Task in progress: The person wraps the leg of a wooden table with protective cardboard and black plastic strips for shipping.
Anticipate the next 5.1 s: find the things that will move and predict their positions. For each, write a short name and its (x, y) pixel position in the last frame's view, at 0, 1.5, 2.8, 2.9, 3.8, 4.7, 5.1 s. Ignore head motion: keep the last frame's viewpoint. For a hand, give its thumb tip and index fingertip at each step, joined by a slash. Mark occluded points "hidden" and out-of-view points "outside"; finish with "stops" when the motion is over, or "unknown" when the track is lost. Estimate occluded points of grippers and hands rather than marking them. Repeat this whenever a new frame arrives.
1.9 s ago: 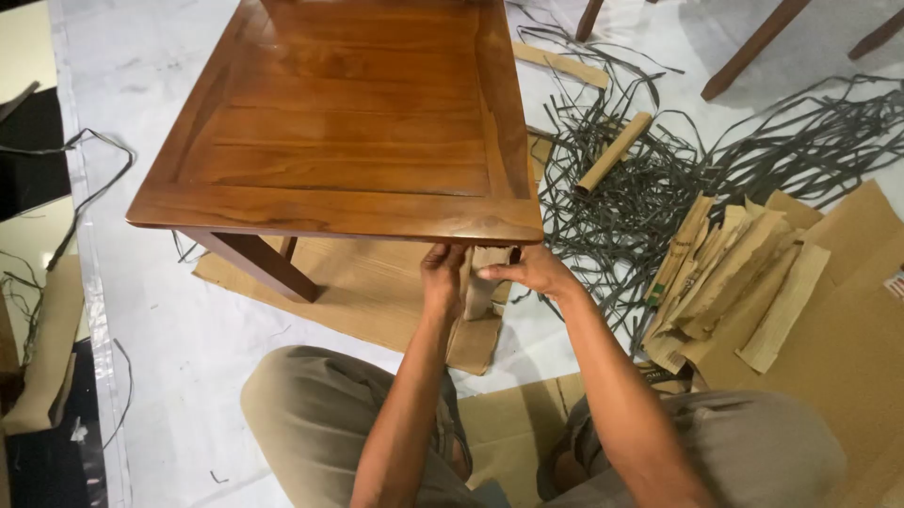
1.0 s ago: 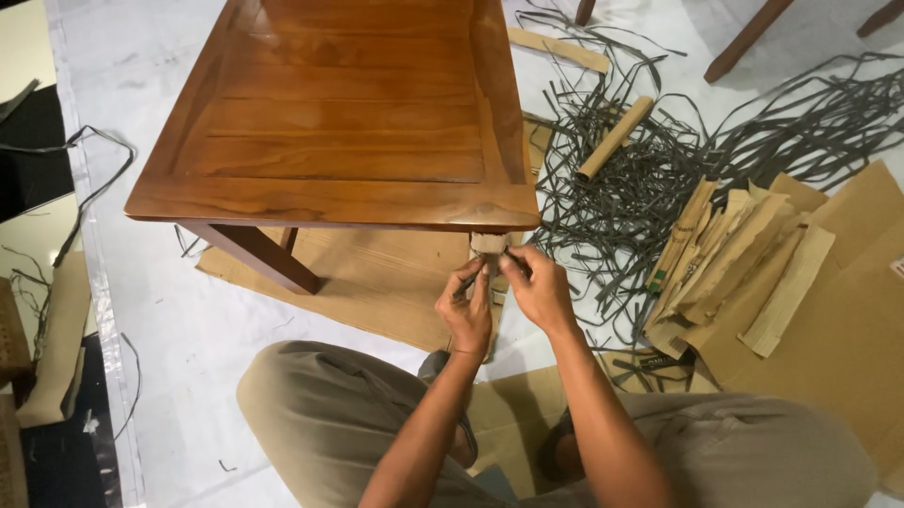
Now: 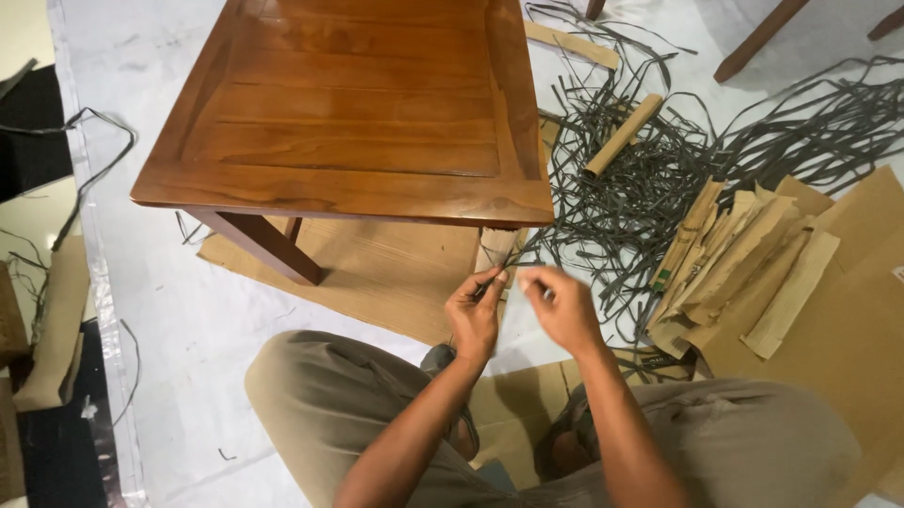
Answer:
left hand: (504, 277)/(498, 269) (501, 270)/(504, 276) (496, 258)/(495, 258) (496, 258)/(495, 259) (507, 276)/(503, 274) (496, 280)/(496, 276) (493, 281)/(491, 279)
right hand: (525, 283)/(519, 279) (514, 266)/(503, 262) (511, 263)/(517, 258) (511, 262)/(514, 261) (515, 270)/(509, 266) (523, 251)/(520, 248) (524, 251)/(523, 246)

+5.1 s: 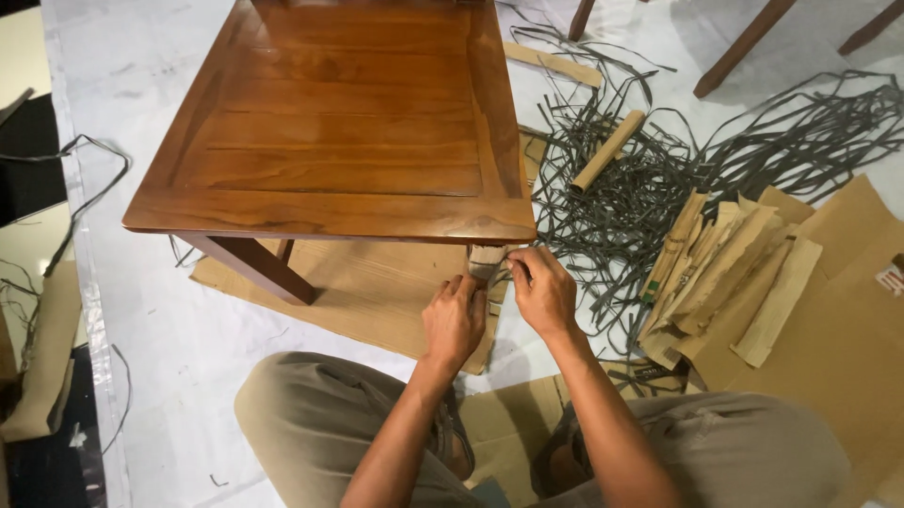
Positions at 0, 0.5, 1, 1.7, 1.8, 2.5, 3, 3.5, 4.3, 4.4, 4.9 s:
left hand: (482, 295)/(480, 293) (480, 292)/(484, 284) (482, 294)/(487, 283) (488, 299)/(486, 290) (488, 296)/(484, 287) (494, 294)/(507, 277) (496, 280)/(506, 273) (493, 280)/(503, 275) stops
right hand: (511, 265)/(510, 260) (509, 272)/(509, 265) (510, 266)/(511, 262) (501, 284)/(494, 283) (501, 285)/(494, 284) (506, 285)/(501, 284) stops

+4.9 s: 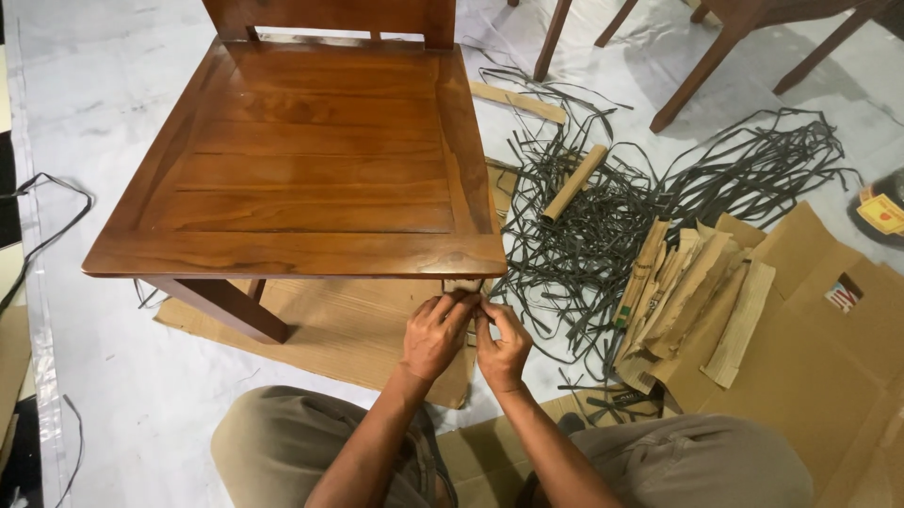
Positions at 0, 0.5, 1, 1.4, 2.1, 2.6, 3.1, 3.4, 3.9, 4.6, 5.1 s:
black plastic strip: hidden hidden hidden hidden hidden hidden hidden hidden (567, 298) (510, 347) (490, 321)
left hand: (472, 305)/(476, 300) (469, 308)/(473, 302) (469, 312)/(470, 305) (469, 306)/(467, 302) (465, 300)/(460, 297) (479, 296)/(441, 293) (471, 316)/(443, 318) (486, 385)/(478, 377) (504, 387)/(501, 387) (502, 328)/(499, 323) (461, 324)/(456, 321)
right hand: (481, 307)/(478, 304) (478, 308)/(477, 307) (478, 313)/(475, 305) (479, 310)/(477, 302) (490, 306)/(490, 302) (480, 314)/(478, 310) (506, 329)/(506, 324) (522, 337)/(524, 331) (559, 307)/(562, 298) (505, 336)/(504, 328) (514, 309)/(514, 310)

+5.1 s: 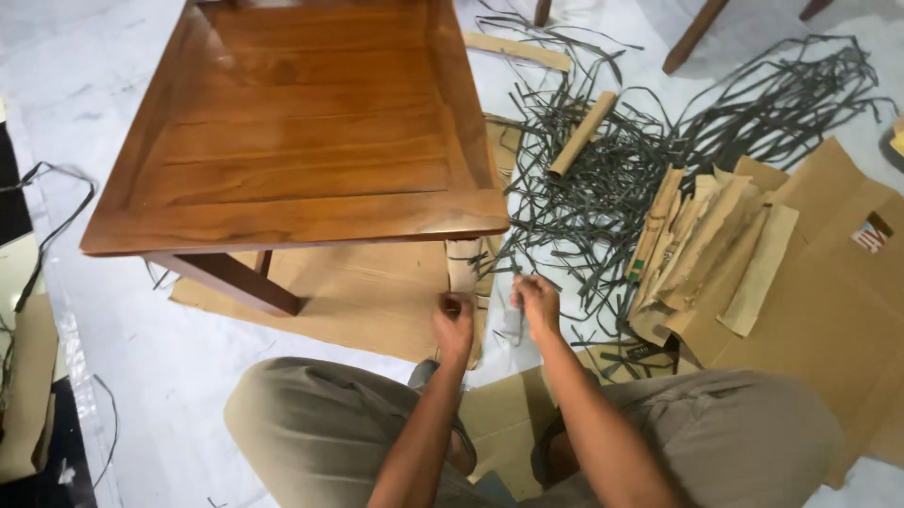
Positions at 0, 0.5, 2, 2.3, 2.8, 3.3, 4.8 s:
black plastic strip: (494, 292) (476, 276) (461, 284) (457, 288) (460, 289) (461, 289) (459, 297)
left hand: (464, 297)/(459, 294) (480, 283)/(442, 255) (440, 286)/(437, 293) (442, 288)/(445, 292) (453, 289)/(453, 292) (461, 292)/(459, 296) (466, 307)/(471, 304)
right hand: (518, 278)/(518, 280) (480, 254)/(477, 253) (479, 277)/(478, 273) (472, 284)/(474, 283) (468, 294)/(473, 290) (466, 294)/(469, 290) (474, 305)/(461, 298)

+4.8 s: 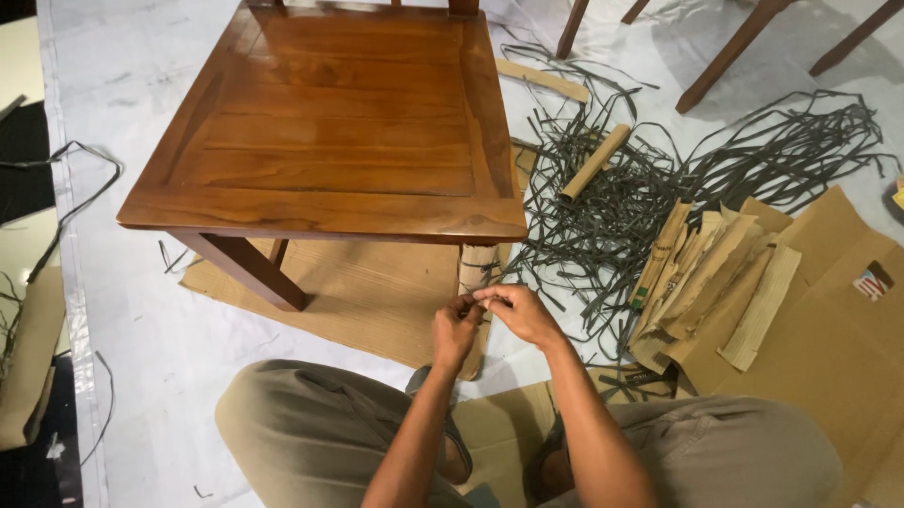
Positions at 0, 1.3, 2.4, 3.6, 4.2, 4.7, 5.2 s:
left hand: (479, 307)/(483, 305) (465, 293)/(470, 293) (479, 302)/(470, 306) (476, 302)/(473, 306) (480, 293)/(476, 300) (467, 285)/(469, 288) (472, 285)/(472, 293)
right hand: (488, 304)/(476, 297) (482, 294)/(484, 293) (492, 295)/(490, 289) (497, 280)/(498, 284) (484, 296)/(477, 290) stops

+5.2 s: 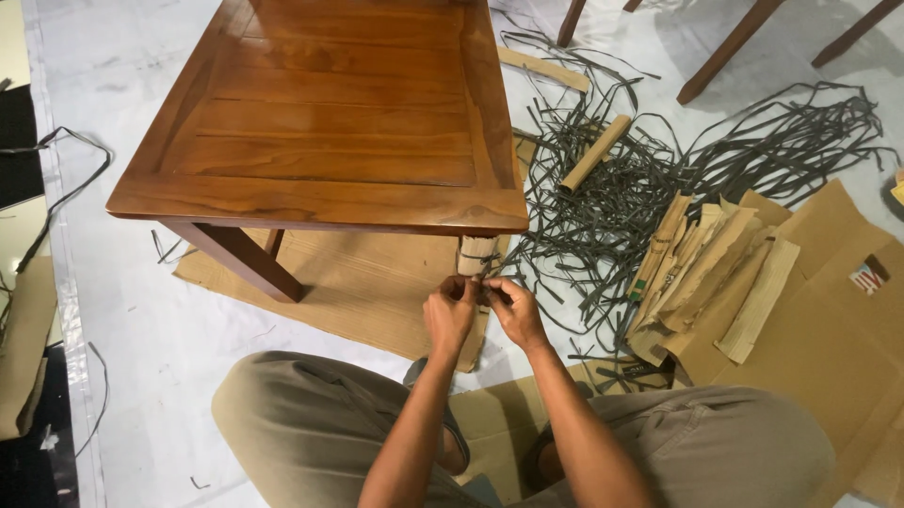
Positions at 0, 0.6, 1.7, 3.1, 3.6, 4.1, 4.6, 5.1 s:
right hand: (486, 293)/(478, 286) (485, 286)/(489, 282) (478, 287)/(476, 280) (479, 287)/(477, 283) (486, 280)/(487, 279) (504, 272)/(504, 272) (516, 262)/(518, 265) (522, 276)/(522, 278)

